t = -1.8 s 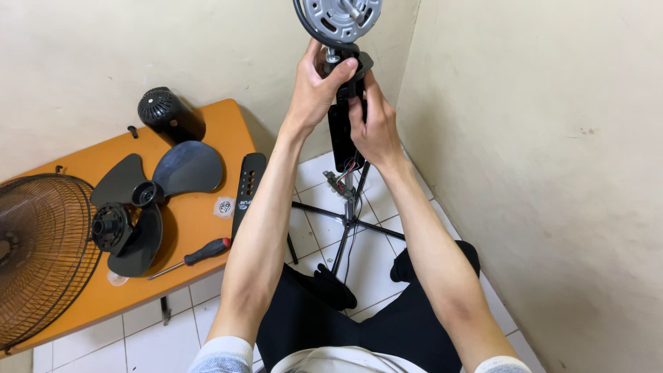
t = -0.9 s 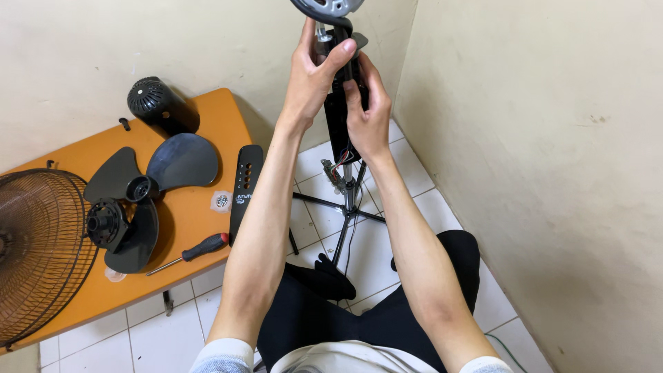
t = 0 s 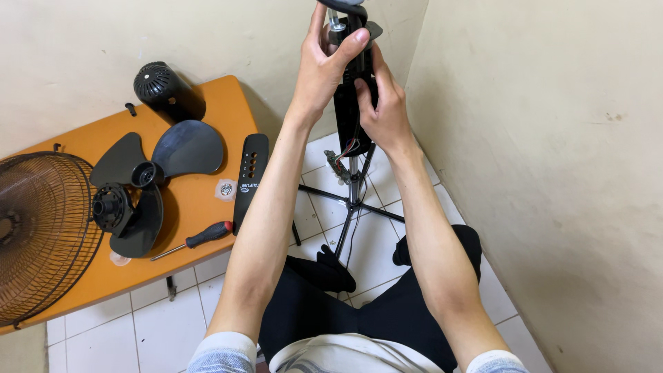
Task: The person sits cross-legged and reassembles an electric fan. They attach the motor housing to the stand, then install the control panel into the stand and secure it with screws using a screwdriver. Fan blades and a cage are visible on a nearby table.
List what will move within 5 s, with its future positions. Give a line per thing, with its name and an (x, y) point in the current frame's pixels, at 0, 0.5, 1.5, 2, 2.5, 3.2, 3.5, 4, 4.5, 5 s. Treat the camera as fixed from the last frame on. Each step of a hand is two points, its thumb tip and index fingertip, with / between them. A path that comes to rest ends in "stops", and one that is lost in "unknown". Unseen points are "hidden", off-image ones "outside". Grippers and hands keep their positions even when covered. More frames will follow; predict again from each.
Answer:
left hand: (364, 36)/outside (358, 38)/outside (356, 28)/(357, 7) (340, 56)/(338, 32) (330, 71)/(332, 54) (335, 75)/(340, 63) (324, 93)/(324, 72) (290, 134)/(283, 113) (236, 175)/(223, 158) (253, 208)/(234, 195)
right hand: (360, 79)/(376, 38) (359, 82)/(374, 41) (366, 106)/(372, 69) (377, 84)/(367, 62) (371, 66)/(349, 57) (377, 71)/(362, 60) (383, 75)/(379, 53) (370, 110)/(370, 82) (256, 168)/(255, 149) (260, 199)/(261, 185)

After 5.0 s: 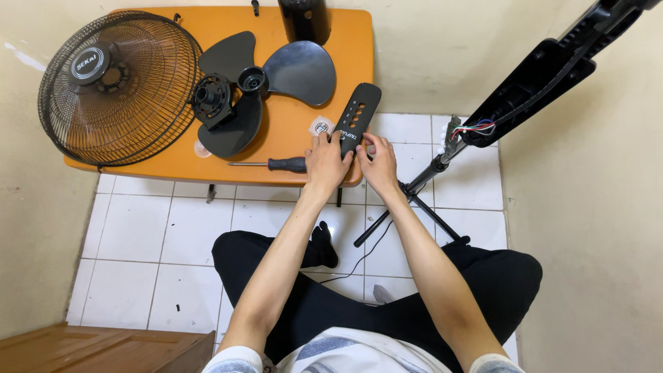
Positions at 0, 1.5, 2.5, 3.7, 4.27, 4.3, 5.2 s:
black control panel cover: (352, 126) (403, 141) (405, 143) (427, 130) (428, 128) (429, 128) (440, 130)
wired switch block with white buttons: (450, 135) (450, 135) (440, 138) (451, 153) (454, 154) (453, 154) (460, 156)
left hand: (350, 155)/(338, 134) (397, 157)/(397, 147) (400, 151)/(396, 131) (435, 148)/(431, 143) (435, 148)/(427, 145) (435, 147)/(427, 145) (445, 154)/(439, 144)
right hand: (359, 150)/(365, 136) (409, 162)/(415, 146) (456, 150)/(456, 140) (456, 170)/(469, 149) (454, 171)/(471, 150) (454, 170)/(471, 150) (457, 166)/(479, 150)

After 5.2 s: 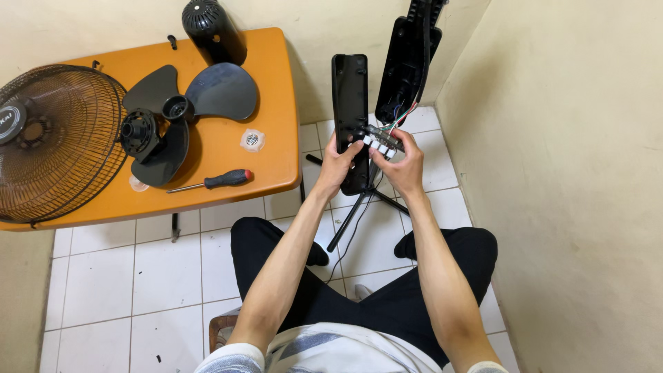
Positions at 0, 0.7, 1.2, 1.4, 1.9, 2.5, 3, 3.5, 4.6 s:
left hand: (361, 142)/(356, 134) (364, 139)/(360, 133) (348, 129)/(361, 130) (345, 126)/(361, 128) (345, 127)/(361, 129) (347, 128)/(361, 130) (363, 136)/(358, 133) (376, 145)/(372, 129) (368, 139)/(374, 135)
right hand: (373, 150)/(388, 132) (371, 152)/(402, 121) (368, 149)/(378, 127) (367, 150)/(376, 128) (368, 147)/(377, 125) (369, 145)/(379, 125) (383, 161)/(390, 118) (387, 135)/(401, 116) (382, 156)/(397, 118)

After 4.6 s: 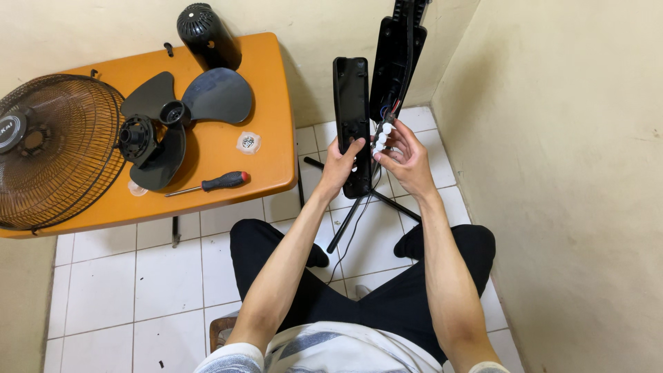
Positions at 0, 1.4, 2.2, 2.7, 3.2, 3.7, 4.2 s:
black control panel cover: (353, 124) (342, 109) (366, 106) (371, 102) (374, 101) (364, 107) (355, 103)
wired switch block with white buttons: (383, 136) (360, 135) (370, 143) (373, 139) (376, 139) (370, 143) (364, 138)
left hand: (362, 139)/(368, 136) (344, 130)/(334, 107) (362, 130)/(362, 115) (366, 124)/(366, 114) (370, 124)/(367, 109) (360, 133)/(363, 120) (358, 138)/(368, 134)
right hand: (376, 156)/(390, 118) (366, 141)/(361, 125) (377, 128)/(370, 122) (381, 122)/(374, 120) (385, 121)/(375, 119) (385, 140)/(380, 133) (375, 151)/(377, 135)

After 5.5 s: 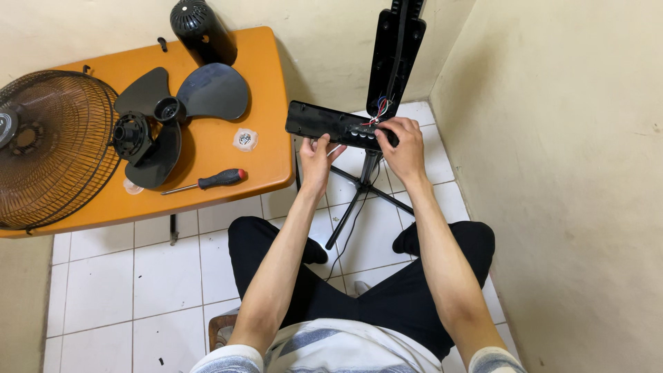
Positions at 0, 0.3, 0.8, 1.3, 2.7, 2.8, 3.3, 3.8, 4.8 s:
black control panel cover: (340, 125) (340, 126) (339, 127) (344, 131) (354, 130) (354, 130) (366, 129) stops
wired switch block with white buttons: (365, 132) (366, 132) (366, 134) (371, 138) (363, 131) (361, 131) (378, 131) stops
screwdriver with black and red handle: (214, 180) (214, 180) (214, 180) (214, 180) (214, 180) (214, 180) (214, 180) (219, 186) (266, 160)
left hand: (327, 135)/(326, 131) (325, 135)/(326, 132) (324, 136)/(325, 131) (323, 136)/(328, 134) (339, 149)/(326, 123) (337, 153)/(323, 126) (271, 178)/(251, 158) (217, 200)/(211, 179) (264, 175)/(250, 157)
right hand: (378, 133)/(381, 127) (380, 131)/(382, 129) (382, 131)/(383, 129) (397, 137)/(383, 124) (365, 145)/(366, 124) (358, 147)/(359, 126) (280, 166)/(274, 150) (236, 193)/(230, 174) (276, 150)/(277, 135)

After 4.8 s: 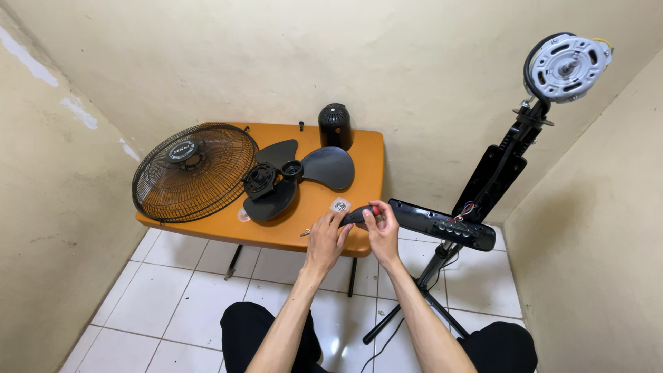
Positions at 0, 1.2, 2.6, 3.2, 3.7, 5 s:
screwdriver with black and red handle: (352, 218) (394, 214) (352, 218) stops
left hand: (350, 227)/(346, 209) (347, 223)/(343, 209) (333, 201)/(332, 198) (333, 204)/(335, 203) (326, 202)/(331, 198) (333, 206)/(331, 205)
right hand: (366, 212)/(369, 202) (383, 209)/(388, 204) (348, 202)/(358, 196) stops

